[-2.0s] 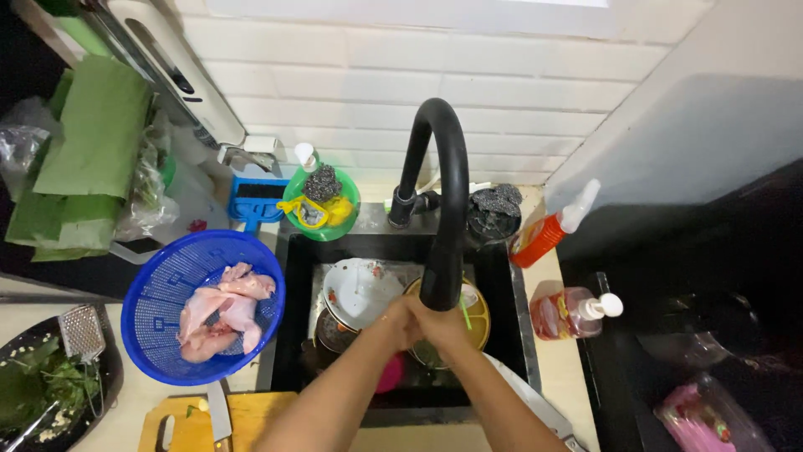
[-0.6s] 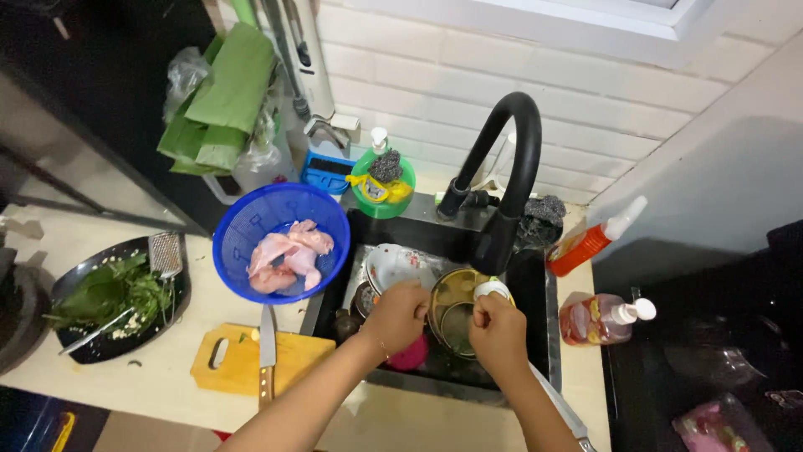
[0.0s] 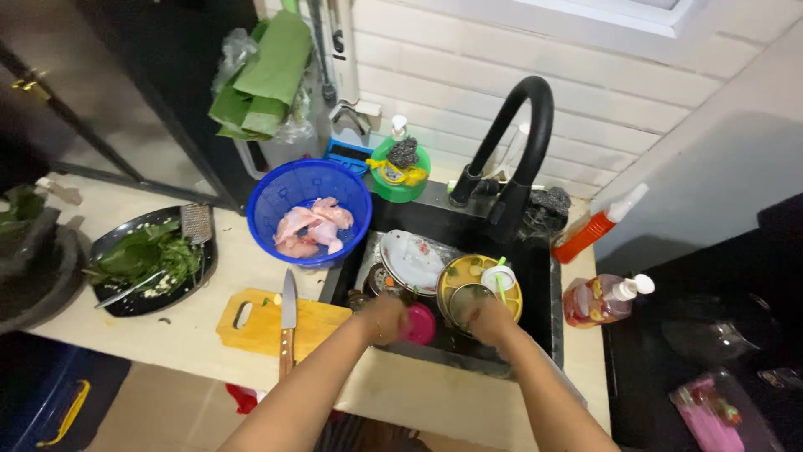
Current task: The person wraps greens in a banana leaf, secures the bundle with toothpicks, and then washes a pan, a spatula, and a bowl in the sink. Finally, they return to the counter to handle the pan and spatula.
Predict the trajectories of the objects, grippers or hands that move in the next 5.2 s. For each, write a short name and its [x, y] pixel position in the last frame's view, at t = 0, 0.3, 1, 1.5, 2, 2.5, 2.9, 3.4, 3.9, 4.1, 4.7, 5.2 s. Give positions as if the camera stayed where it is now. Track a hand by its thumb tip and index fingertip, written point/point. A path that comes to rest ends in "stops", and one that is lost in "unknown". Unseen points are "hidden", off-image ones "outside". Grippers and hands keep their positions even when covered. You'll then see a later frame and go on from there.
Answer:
blue spatula: hidden hidden outside outside outside outside outside outside outside outside outside [16, 279]
left hand: [398, 327]/[403, 318] [401, 320]/[402, 320] [291, 388]/[291, 344] outside outside outside outside outside outside outside outside outside
right hand: [477, 328]/[459, 309] [473, 303]/[471, 300] [349, 361]/[341, 326] outside outside outside outside outside outside outside outside [70, 327]/[70, 313]

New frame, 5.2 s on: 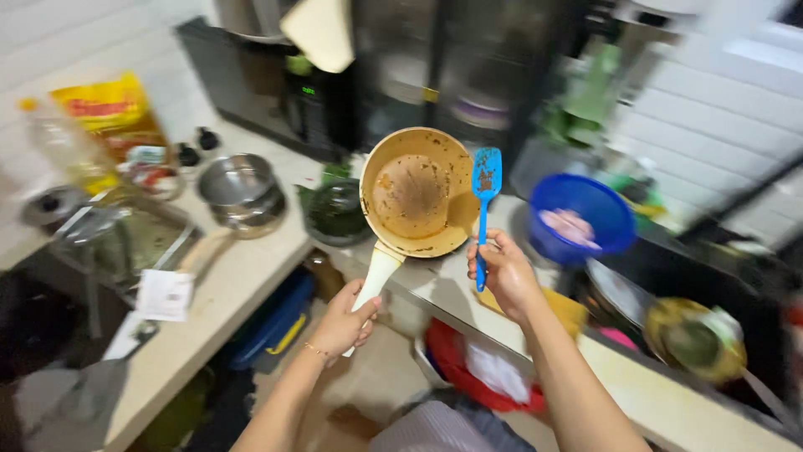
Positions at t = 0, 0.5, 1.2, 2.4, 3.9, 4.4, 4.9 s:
tan saucepan with cream handle: [418, 193] [654, 325] [670, 313] [668, 291] [708, 308] [705, 310] [731, 322]
blue spatula: [484, 201] [731, 388] [679, 294] [683, 325] [694, 301] [674, 348] [690, 349]
left hand: [380, 301]/[379, 293] [563, 386]/[561, 381] [597, 364]/[590, 364] [609, 343]/[598, 343] [641, 354]/[630, 355] [644, 363]/[633, 362] [656, 371]/[641, 369]
right hand: [481, 245]/[476, 236] [733, 420]/[714, 426] [716, 319]/[718, 314] [695, 352]/[688, 361] [718, 310]/[714, 308] [695, 359]/[691, 363] [708, 358]/[700, 362]

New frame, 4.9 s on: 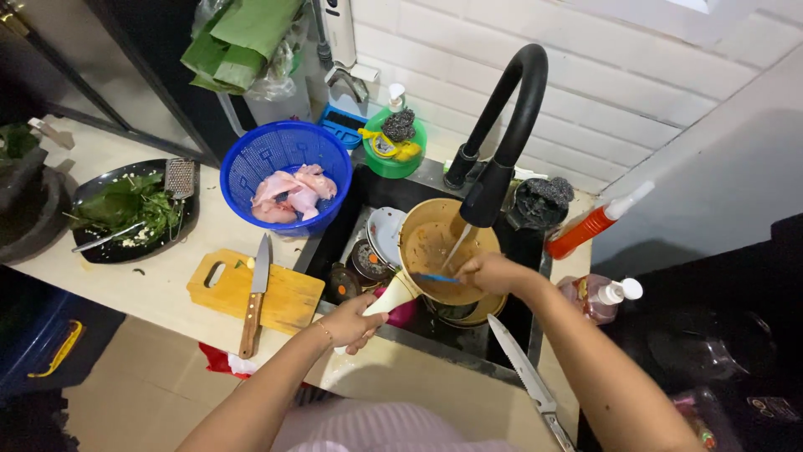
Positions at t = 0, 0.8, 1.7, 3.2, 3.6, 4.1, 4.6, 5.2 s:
tan saucepan with cream handle: [448, 252] [450, 264] [458, 268] [455, 261] [460, 258] [446, 253] stops
blue spatula: [439, 277] [432, 237] [439, 247] [449, 245] [444, 243] [462, 217] [434, 271] [478, 282]
right hand: [465, 280]/[461, 284] [452, 248]/[449, 248] [458, 259]/[459, 260] [472, 265]/[468, 254] [467, 260]/[460, 248] [473, 221]/[479, 226] [456, 270]/[452, 268] [495, 287]/[493, 280]

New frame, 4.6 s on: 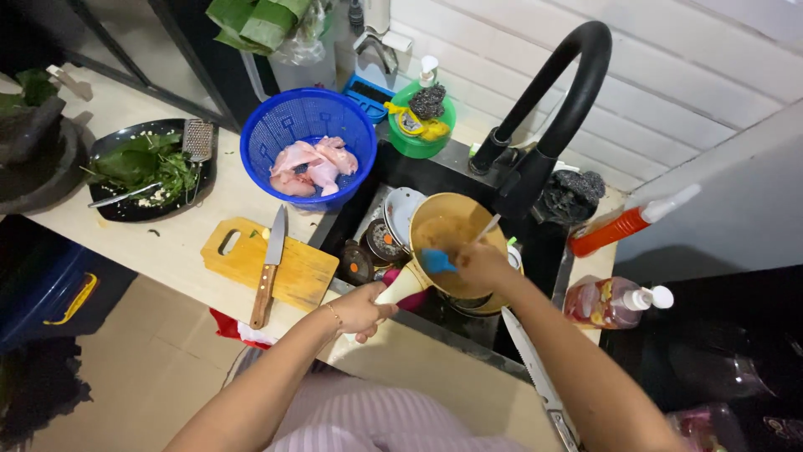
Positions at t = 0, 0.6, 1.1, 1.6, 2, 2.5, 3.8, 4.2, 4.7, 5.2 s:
tan saucepan with cream handle: [457, 246] [454, 244] [448, 231] [459, 226] [468, 232] [493, 244] [474, 246] [438, 244] [414, 224] [411, 223]
blue spatula: [442, 261] [487, 278] [450, 253] [461, 246] [472, 281] [468, 271] [452, 246] [466, 250] [489, 266] [468, 256]
left hand: [397, 310]/[394, 304] [391, 312]/[386, 296] [398, 300]/[397, 297] [420, 290]/[413, 292] [430, 289]/[422, 292] [445, 291]/[435, 298] [419, 299]/[412, 302] [388, 303]/[384, 303] [380, 285]/[374, 288] [373, 279]/[361, 288]
right hand: [464, 262]/[461, 260] [504, 285]/[502, 277] [474, 285]/[467, 262] [481, 273]/[482, 264] [494, 289]/[496, 294] [489, 277]/[488, 283] [470, 259]/[469, 258] [489, 280]/[488, 264] [503, 289]/[504, 281] [474, 264]/[471, 259]

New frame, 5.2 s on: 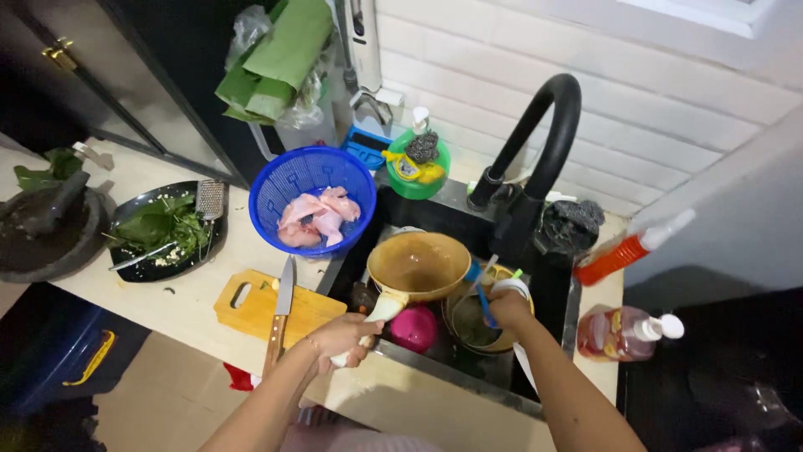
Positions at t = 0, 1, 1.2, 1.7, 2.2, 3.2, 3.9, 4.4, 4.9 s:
tan saucepan with cream handle: [418, 266] [429, 262] [437, 265] [438, 270] [427, 267] [426, 262] [476, 283] stops
yellow and green sponge: [430, 173] [430, 173] [445, 173] [448, 172] [424, 146] [427, 148] [465, 295] [467, 260] [452, 282]
steel wool scourer: [423, 147] [423, 147] [423, 147] [428, 153] hidden hidden [435, 157] stops
left hand: [383, 324]/[372, 334] [385, 303]/[384, 302] [394, 304]/[391, 304] [388, 307]/[384, 305] [388, 298]/[380, 292] [391, 306]/[392, 301] [413, 355]/[404, 346] [423, 359]/[417, 350] [426, 358]/[419, 349]
right hand: [489, 302]/[485, 297] [445, 199]/[447, 184] [460, 203]/[456, 188] [458, 156]/[471, 165] [453, 132]/[444, 136] [437, 140]/[444, 148] [458, 307]/[462, 290] [467, 273]/[462, 263] [447, 299]/[446, 296]

